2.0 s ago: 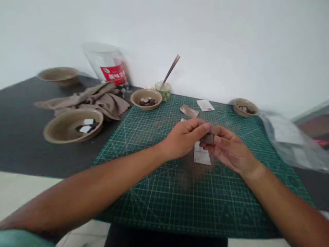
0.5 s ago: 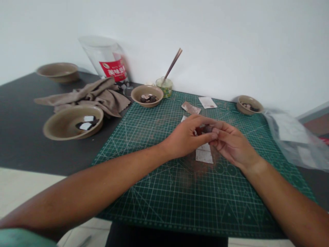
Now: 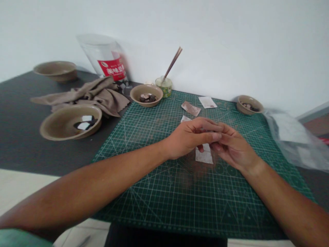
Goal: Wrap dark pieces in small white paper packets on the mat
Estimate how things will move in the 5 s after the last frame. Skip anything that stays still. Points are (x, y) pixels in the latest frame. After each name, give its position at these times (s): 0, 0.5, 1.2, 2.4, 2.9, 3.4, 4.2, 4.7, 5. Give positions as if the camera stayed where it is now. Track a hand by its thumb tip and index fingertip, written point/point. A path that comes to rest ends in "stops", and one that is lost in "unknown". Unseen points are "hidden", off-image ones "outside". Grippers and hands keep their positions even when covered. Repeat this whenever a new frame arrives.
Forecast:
small dark flat piece: (208, 132) (215, 131) (215, 129) (216, 128) (212, 129) (213, 135) (215, 128) stops
left hand: (222, 138)/(224, 133) (214, 122)/(216, 131) (211, 134)/(215, 127) (212, 134)/(217, 125) (214, 137)/(216, 129) (217, 141)/(217, 136) (204, 124)/(205, 126) (208, 124)/(205, 124) (212, 130)/(213, 123)
right hand: (215, 134)/(217, 135) (220, 132)/(218, 132) (213, 134)/(215, 129) (222, 128)/(220, 126) (218, 131)/(218, 128) (219, 135)/(217, 131) (221, 130)/(219, 123) stops

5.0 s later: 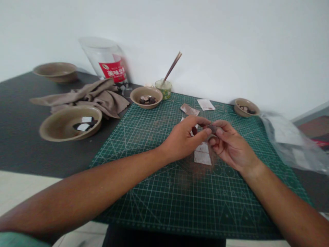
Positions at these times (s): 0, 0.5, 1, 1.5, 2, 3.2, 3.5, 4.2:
small dark flat piece: (212, 129) (210, 132) (208, 132) (210, 133) (212, 135) (202, 148) stops
left hand: (210, 131)/(211, 125) (211, 130)/(210, 131) (215, 138)/(210, 131) (218, 139)/(210, 132) (219, 141)/(208, 137) (196, 152)/(196, 146) (196, 156)/(196, 146) (194, 158)/(193, 147)
right hand: (217, 131)/(215, 125) (213, 134)/(214, 129) (214, 133)/(215, 129) (216, 134)/(215, 129) (216, 137)/(216, 133) (201, 153)/(201, 150) (205, 153)/(199, 154) (204, 153)/(200, 156)

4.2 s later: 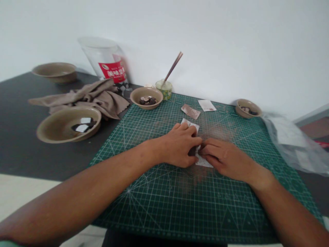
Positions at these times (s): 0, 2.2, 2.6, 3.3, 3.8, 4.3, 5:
small dark flat piece: (200, 150) hidden (201, 151) (203, 147) (201, 157) (203, 147) (202, 149)
right hand: (206, 155)/(201, 158) outside/(209, 238) (204, 155)/(199, 156) (207, 152)/(205, 155) (204, 160)/(203, 165) (207, 151)/(207, 155) (207, 153)/(206, 156)

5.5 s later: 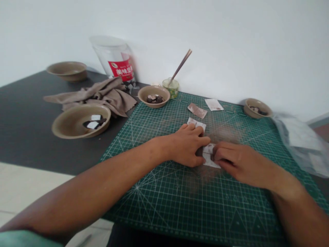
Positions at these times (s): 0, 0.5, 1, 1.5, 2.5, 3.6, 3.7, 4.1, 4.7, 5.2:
small dark flat piece: (213, 156) (208, 147) (210, 158) (211, 148) (206, 153) (209, 144) (215, 151) (212, 157) (213, 151) (208, 155)
right hand: (215, 160)/(214, 164) (215, 153)/(214, 157) (214, 161)/(214, 166) (214, 152)/(215, 156) (213, 156)/(211, 161) (214, 150)/(215, 155) (215, 155)/(217, 160) (214, 160)/(215, 165) (215, 156)/(216, 161) (214, 160)/(212, 166)

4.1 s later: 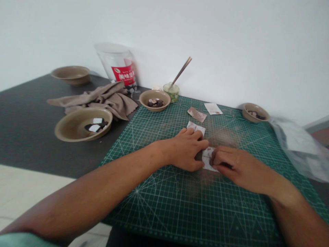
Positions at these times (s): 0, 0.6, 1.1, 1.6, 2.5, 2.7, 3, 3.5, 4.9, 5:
small dark flat piece: (211, 161) (213, 154) (207, 159) (212, 153) (208, 152) (210, 162) (214, 157) (205, 158) (204, 159) (208, 151)
right hand: (213, 163)/(214, 168) (214, 159)/(216, 165) (214, 164)/(212, 169) (214, 157)/(213, 160) (213, 156)/(212, 159) (214, 165)/(213, 171) (215, 161)/(215, 166) (211, 161)/(209, 165) (211, 161)/(210, 165) (213, 155)/(212, 158)

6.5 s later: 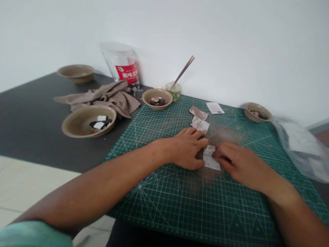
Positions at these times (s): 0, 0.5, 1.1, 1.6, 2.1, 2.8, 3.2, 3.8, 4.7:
small dark flat piece: (214, 155) (205, 155) (211, 159) (209, 151) (214, 157) (211, 158) (211, 157) (213, 149) (208, 158)
right hand: (214, 157)/(215, 161) (212, 158)/(211, 161) (214, 162)/(214, 168) (214, 155)/(212, 158) (215, 159)/(217, 164) (213, 161)/(213, 166) (215, 159)/(216, 164) (216, 155)/(216, 158) (213, 161)/(213, 166)

